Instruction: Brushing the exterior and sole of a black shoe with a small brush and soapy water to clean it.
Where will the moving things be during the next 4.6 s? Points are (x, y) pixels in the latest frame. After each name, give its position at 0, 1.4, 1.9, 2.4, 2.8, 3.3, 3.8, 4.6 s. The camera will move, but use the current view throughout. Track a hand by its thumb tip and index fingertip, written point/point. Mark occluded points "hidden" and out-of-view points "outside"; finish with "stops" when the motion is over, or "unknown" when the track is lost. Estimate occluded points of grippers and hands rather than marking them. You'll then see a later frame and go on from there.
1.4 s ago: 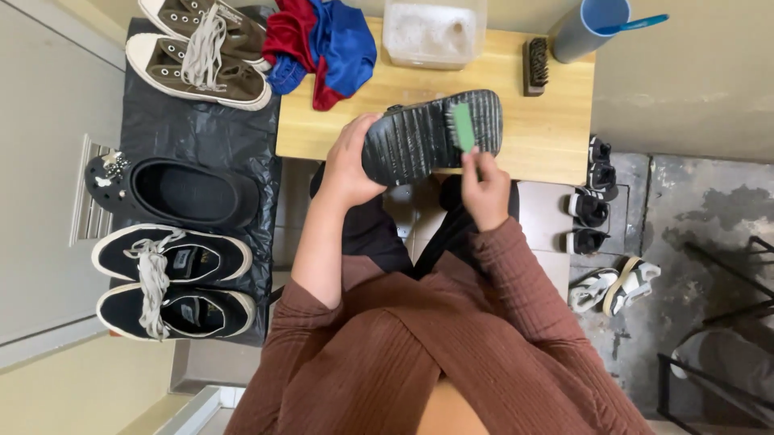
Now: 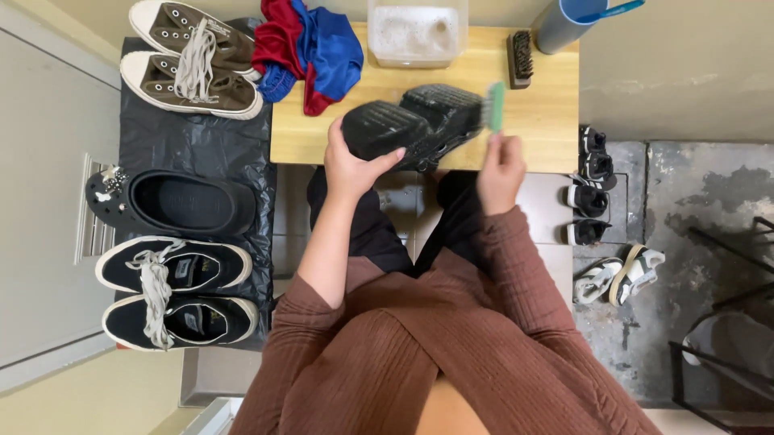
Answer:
small green scrub brush: (495, 110) (457, 28) (463, 11) (475, 24) (490, 87) (424, 127) (481, 90) (467, 90)
left hand: (401, 156)/(350, 117) (374, 136)/(363, 131) (370, 133)/(361, 130) (369, 131)/(364, 128) (389, 131)/(347, 130) (388, 130)/(345, 127) (388, 133)/(344, 130) (385, 123)/(345, 118)
right hand: (497, 137)/(493, 149) (469, 41)/(467, 47) (477, 26)/(476, 36) (487, 45)/(498, 58) (491, 113)/(491, 118) (430, 157)/(430, 163) (485, 118)/(482, 124) (461, 121)/(462, 120)

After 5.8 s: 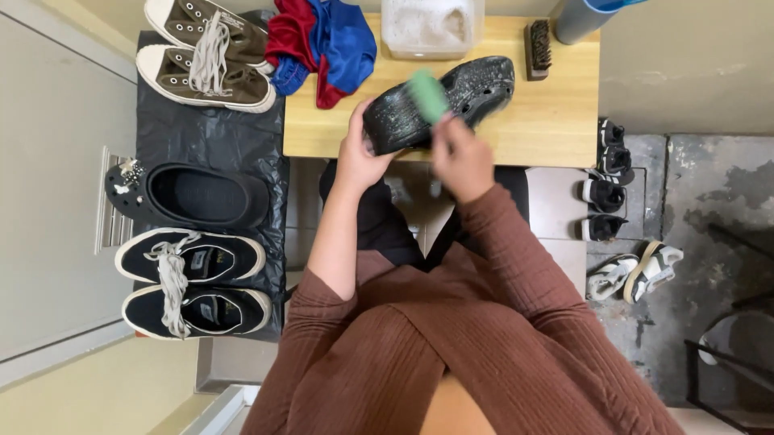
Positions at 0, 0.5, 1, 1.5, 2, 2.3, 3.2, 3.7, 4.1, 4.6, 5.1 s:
small green scrub brush: (429, 99) (418, 111) (444, 107) (442, 118) (511, 85) (472, 94) (471, 90) (499, 93) (518, 97) (442, 120) (517, 77)
left hand: (404, 145)/(370, 95) (400, 147)/(371, 94) (397, 149)/(364, 97) (382, 151)/(361, 100) (384, 148)/(360, 101) (402, 149)/(362, 102) (414, 131)/(357, 113) (408, 127)/(359, 120) (404, 127)/(358, 121) (406, 132)/(357, 121) (408, 133)/(358, 120)
right hand: (437, 127)/(437, 135) (425, 142)/(425, 151) (453, 134)/(455, 142) (448, 148)/(450, 141) (498, 117)/(497, 124) (473, 120)/(475, 126) (474, 120)/(471, 122) (499, 122)/(498, 131) (512, 120)/(508, 128) (450, 145)/(453, 154) (512, 101)/(509, 109)

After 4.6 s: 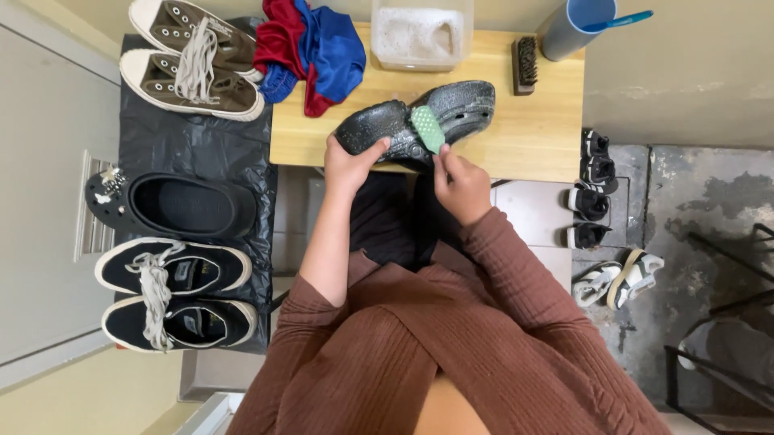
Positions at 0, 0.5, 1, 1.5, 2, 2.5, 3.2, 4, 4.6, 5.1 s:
small green scrub brush: (428, 130) (502, 88) (451, 109) (492, 99) (470, 109) (463, 111) (465, 115) (498, 98) (475, 100) (444, 122)
right hand: (436, 155)/(439, 164) (498, 112)/(494, 119) (454, 136)/(456, 146) (493, 124)/(488, 134) (472, 142)/(471, 149) (476, 139)/(472, 135) (474, 144)/(474, 152) (494, 126)/(495, 134) (475, 127)/(473, 130) (450, 150)/(453, 153)

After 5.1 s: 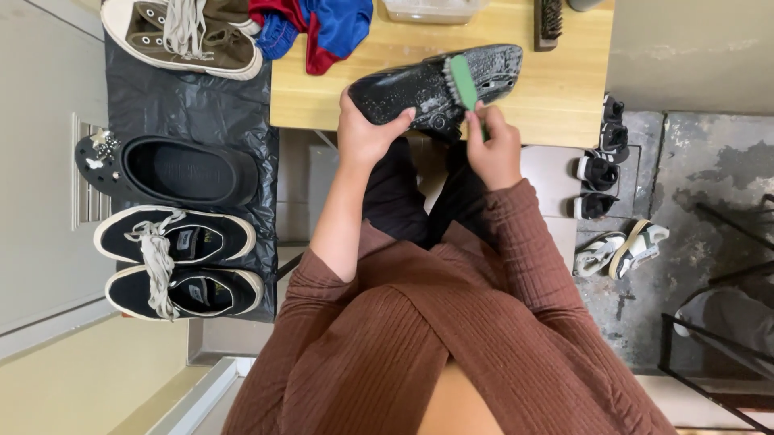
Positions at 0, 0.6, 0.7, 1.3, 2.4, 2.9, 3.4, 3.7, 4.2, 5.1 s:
small green scrub brush: (462, 83) (478, 73) (509, 61) (485, 70) (517, 46) (442, 85) (522, 45) (483, 73) (451, 103) (518, 59)
left hand: (413, 113)/(354, 84) (413, 110)/(354, 84) (413, 110)/(354, 85) (411, 109)/(352, 86) (396, 107)/(350, 89) (396, 107)/(349, 88) stops
right hand: (468, 115)/(471, 118) (478, 106)/(479, 105) (504, 93)/(502, 96) (487, 102)/(488, 100) (510, 77)/(511, 81) (449, 119)/(457, 105) (516, 73)/(515, 84) (489, 107)/(490, 116) (461, 127)/(463, 146) (520, 83)/(517, 93)

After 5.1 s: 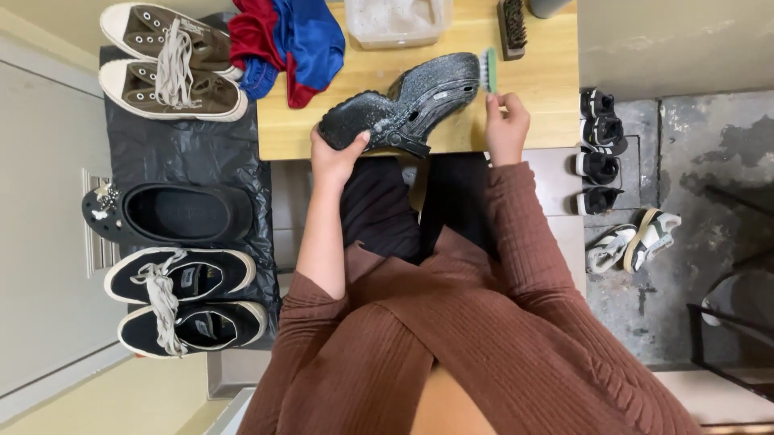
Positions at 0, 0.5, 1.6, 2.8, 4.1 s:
small green scrub brush: (490, 73) (419, 127) (471, 71) (461, 93) (437, 121)
left hand: (371, 134)/(326, 121) (369, 133)/(331, 125) (370, 133)/(327, 124) (391, 148)/(328, 114) (364, 169)/(338, 113)
right hand: (494, 95)/(493, 105) (430, 150)/(434, 164) (469, 103)/(470, 114) (467, 122)/(468, 134) (452, 147)/(449, 153)

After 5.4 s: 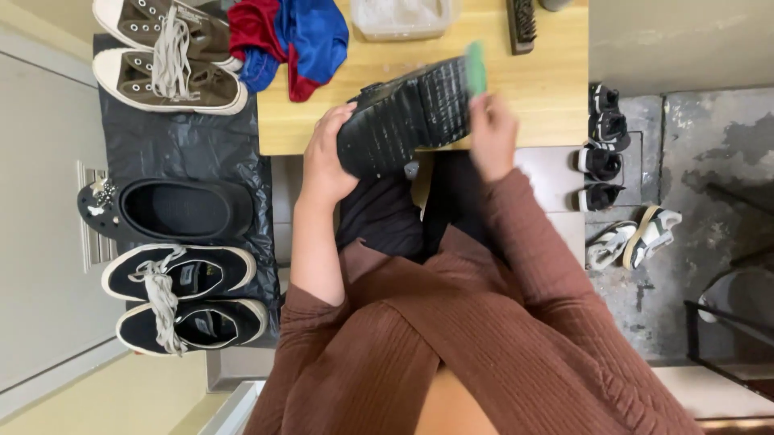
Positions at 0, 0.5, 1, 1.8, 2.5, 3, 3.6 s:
small green scrub brush: (475, 71) (492, 95) (464, 113) (441, 81) (433, 67) (450, 94) (480, 90)
right hand: (483, 95)/(476, 114) (498, 113)/(500, 127) (466, 145)/(470, 158) (444, 113)/(448, 122) (439, 101)/(445, 93) (457, 126)/(461, 136) (485, 117)/(483, 126)

